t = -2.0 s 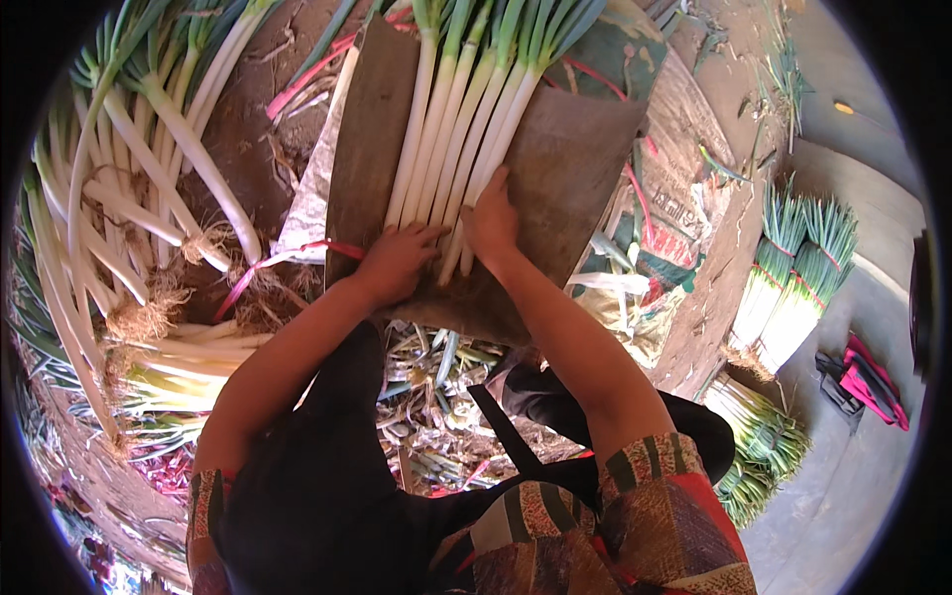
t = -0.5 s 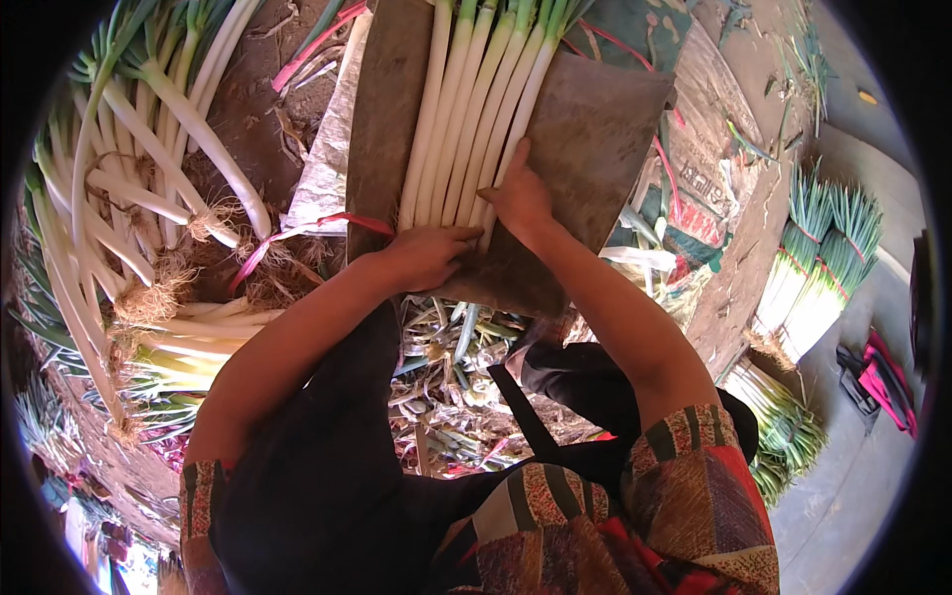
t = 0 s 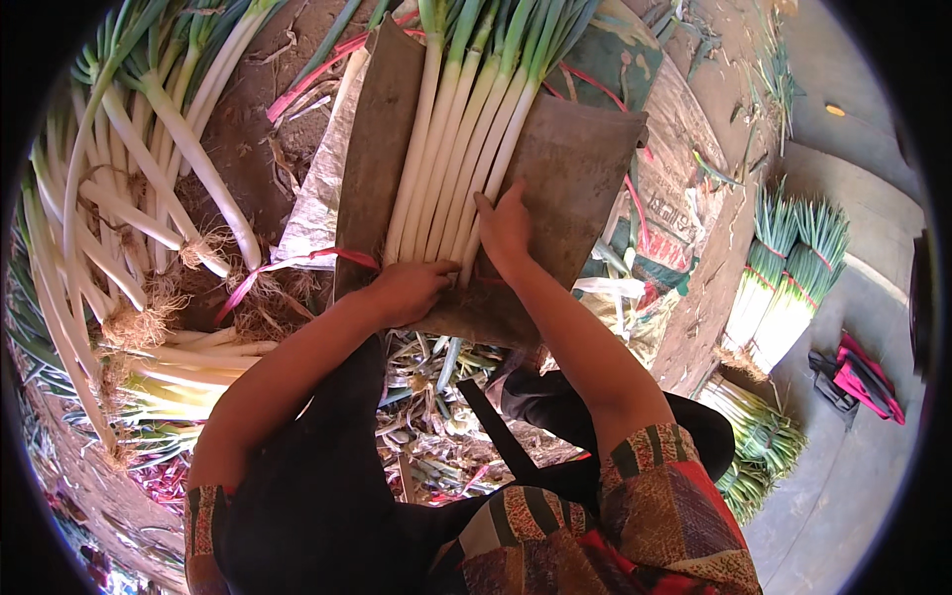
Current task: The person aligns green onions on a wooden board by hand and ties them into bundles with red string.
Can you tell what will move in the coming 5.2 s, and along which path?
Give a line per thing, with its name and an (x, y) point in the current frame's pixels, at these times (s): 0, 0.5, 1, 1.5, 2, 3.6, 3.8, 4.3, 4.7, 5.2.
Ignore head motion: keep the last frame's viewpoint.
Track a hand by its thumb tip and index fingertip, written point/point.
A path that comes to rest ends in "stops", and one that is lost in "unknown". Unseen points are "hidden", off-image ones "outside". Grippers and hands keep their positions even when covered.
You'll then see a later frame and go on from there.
green onion: hidden hidden hidden hidden hidden (98, 548) hidden (428, 45) (426, 51) (390, 24)
green onion: hidden hidden hidden hidden hidden hidden hidden (457, 22) (443, 34) (602, 7)
left hand: (440, 296)/(444, 287) (443, 301)/(448, 286) (405, 255)/(412, 215) (414, 242)/(414, 209) (257, 425)/(251, 420) unknown
right hand: (481, 202)/(518, 181) (467, 197)/(490, 191) (465, 196)/(505, 165) (460, 191)/(492, 160) (527, 130)/(535, 117) (208, 562)/(125, 577) (230, 477)/(127, 485) (416, 194)/(413, 175) (404, 180)/(435, 170) (562, 98)/(579, 86)

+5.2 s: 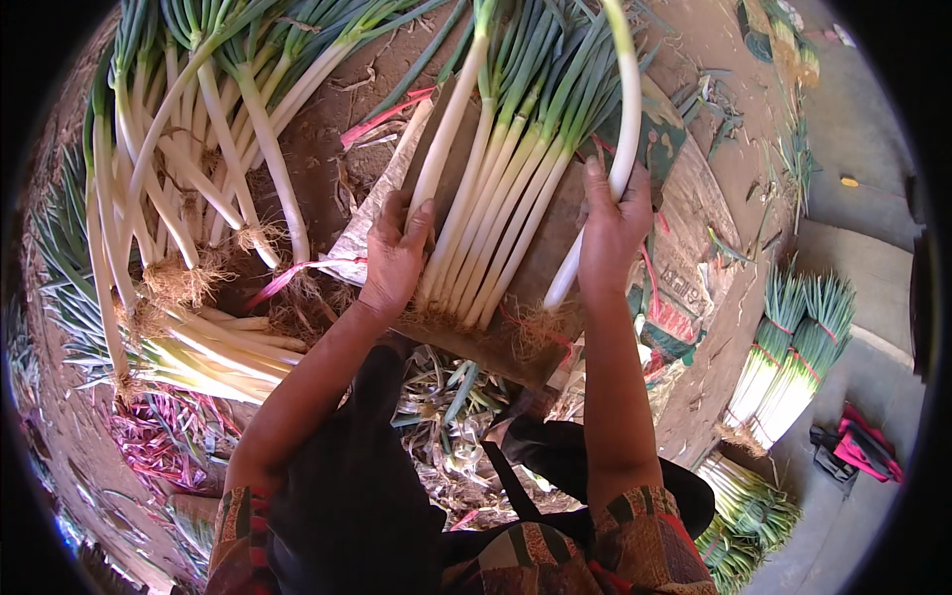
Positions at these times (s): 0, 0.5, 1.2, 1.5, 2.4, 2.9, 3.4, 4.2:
green onion: (466, 82) (462, 118) (466, 129) (470, 128) (470, 135) (466, 130) stops
green onion: (631, 89) (584, 159) (572, 163) (573, 167) (564, 174) (566, 169) stops
left hand: (428, 205)/(426, 208) (418, 266)/(402, 249) (429, 285)/(408, 270) (439, 258)/(414, 227) (422, 268)/(422, 220) (435, 270)/(431, 230) (241, 369)/(227, 368) (168, 346)/(150, 341)
right hand: (593, 164)/(608, 155) (518, 249)/(556, 235) (505, 256)/(551, 229) (507, 257)/(553, 229) (504, 253)/(553, 215) (524, 247)/(548, 221) (523, 211)/(518, 196) (431, 352)/(429, 333)

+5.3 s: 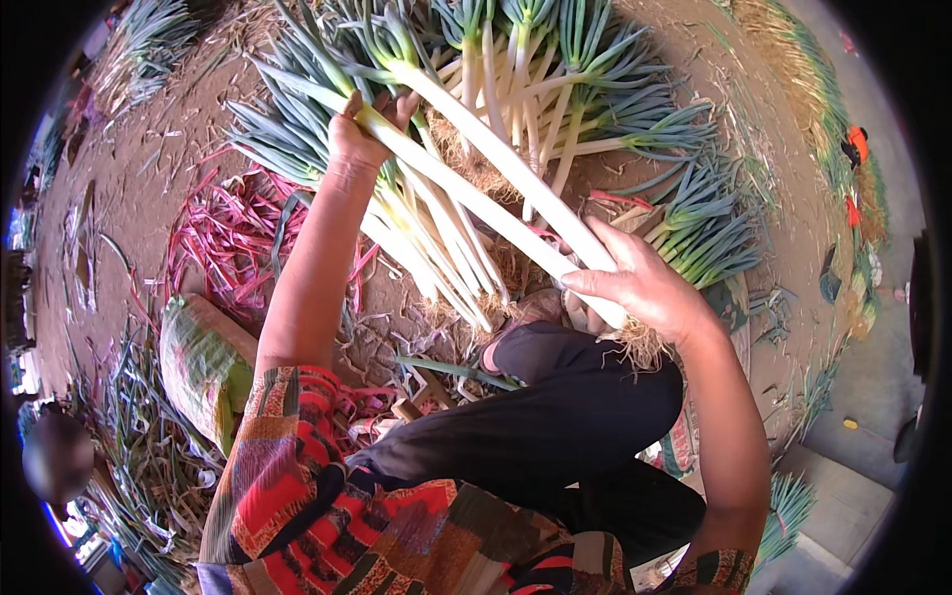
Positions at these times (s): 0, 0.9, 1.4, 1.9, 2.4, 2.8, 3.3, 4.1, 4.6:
green onion: (394, 141) (730, 217) (658, 254) (657, 260) (652, 260) (654, 261) (665, 253) stops
green onion: (431, 92) (750, 233) (691, 259) (727, 289) (689, 299) (687, 300) (686, 291) stops
left hand: (357, 93)/(395, 91) (657, 273)/(645, 273) (596, 308)/(588, 309) (595, 310)/(585, 311) (594, 310)/(582, 309) (586, 314)/(578, 309) (597, 317)/(587, 312) (451, 224)/(392, 224) (456, 212)/(402, 209)
right hand: (570, 279)/(572, 245) (663, 276)/(668, 278) (629, 301)/(628, 303) (673, 316)/(683, 321) (627, 337)/(654, 334) (613, 333)/(646, 333) (628, 307)/(639, 303) (593, 313)/(592, 308) (573, 334)/(576, 326)

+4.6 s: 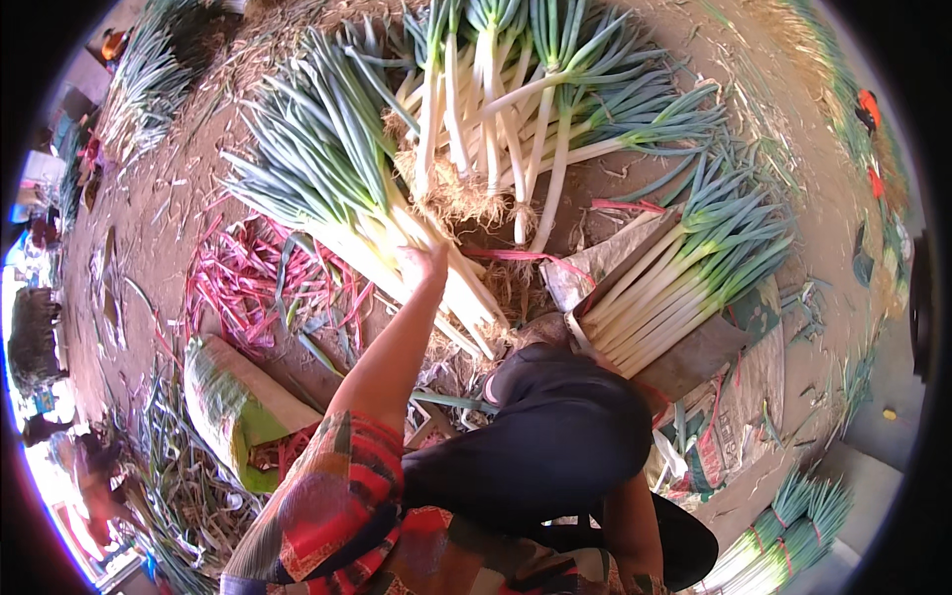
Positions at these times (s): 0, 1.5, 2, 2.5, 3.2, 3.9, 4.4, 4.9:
small bunch of green onions: (394, 226) (339, 237) (786, 90) (675, 251) (665, 250) (679, 243) (661, 212) (669, 230)
left hand: (441, 244)/(388, 247) (372, 220)/(388, 218) (810, 190)/(753, 126) (614, 333)/(609, 323) (611, 289)/(598, 286) (636, 308)/(622, 306) (628, 276)/(622, 287) (640, 306)/(633, 313)
right hand: (571, 362)/(576, 353) (449, 380)/(478, 314) (706, 303)/(725, 269) (636, 303)/(629, 302) (636, 325)/(637, 326) (653, 292)/(648, 297) (658, 319)/(656, 323) (662, 224)/(655, 229)

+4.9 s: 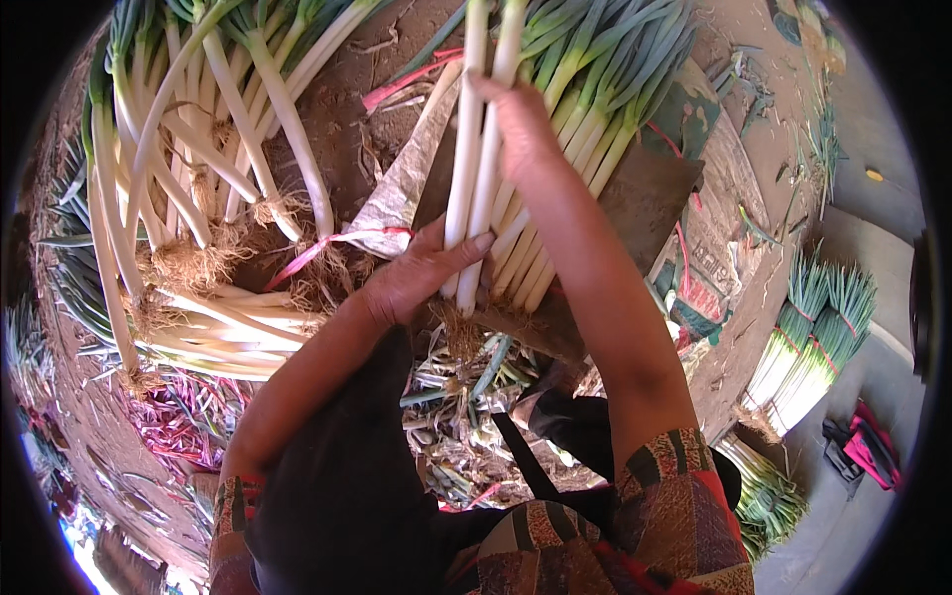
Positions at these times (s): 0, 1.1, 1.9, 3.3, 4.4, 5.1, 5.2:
bunch of three green onions: hidden hidden hidden hidden (135, 123) (134, 169) (136, 172)
left hand: (490, 233)/(493, 237) (451, 229)/(443, 194) (459, 241)/(457, 208) (445, 211)/(433, 177) (447, 226)/(446, 189) (143, 183)/(87, 182) (146, 196)/(89, 197)
right hand: (476, 70)/(475, 79) (551, 160)/(588, 160) (543, 140)/(566, 143) (463, 121)/(483, 122) (562, 224)/(590, 197) (577, 223)/(602, 199) (574, 223)/(599, 198)

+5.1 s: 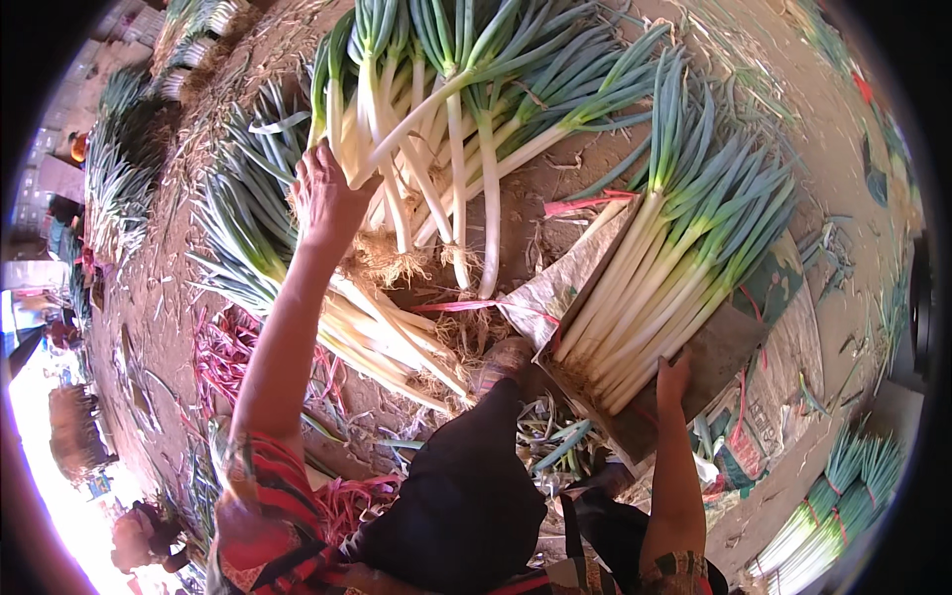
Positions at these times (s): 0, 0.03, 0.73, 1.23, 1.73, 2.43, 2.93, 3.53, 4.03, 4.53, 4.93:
bunch of three green onions: (354, 156) (351, 158) (378, 208) (421, 195) (487, 219) (665, 260) (670, 252) (668, 247) (663, 223) stops
left hand: (367, 174)/(322, 136) (361, 184)/(311, 149) (432, 310)/(426, 297) (525, 331)/(523, 308) (592, 428)/(605, 398) (583, 359)/(579, 340) (592, 341)/(587, 320) (585, 362)/(582, 322) (583, 353)/(591, 324) (335, 210)/(307, 215) (371, 196)/(364, 205)
right hand: (661, 358)/(687, 343) (659, 357)/(684, 341) (600, 277)/(601, 263) (491, 276)/(530, 236) (525, 312)/(513, 254) (633, 288)/(638, 295) (633, 300)/(656, 297) (634, 284)/(655, 277) (639, 258)/(644, 240) (547, 238)/(546, 227) (473, 260)/(468, 260)

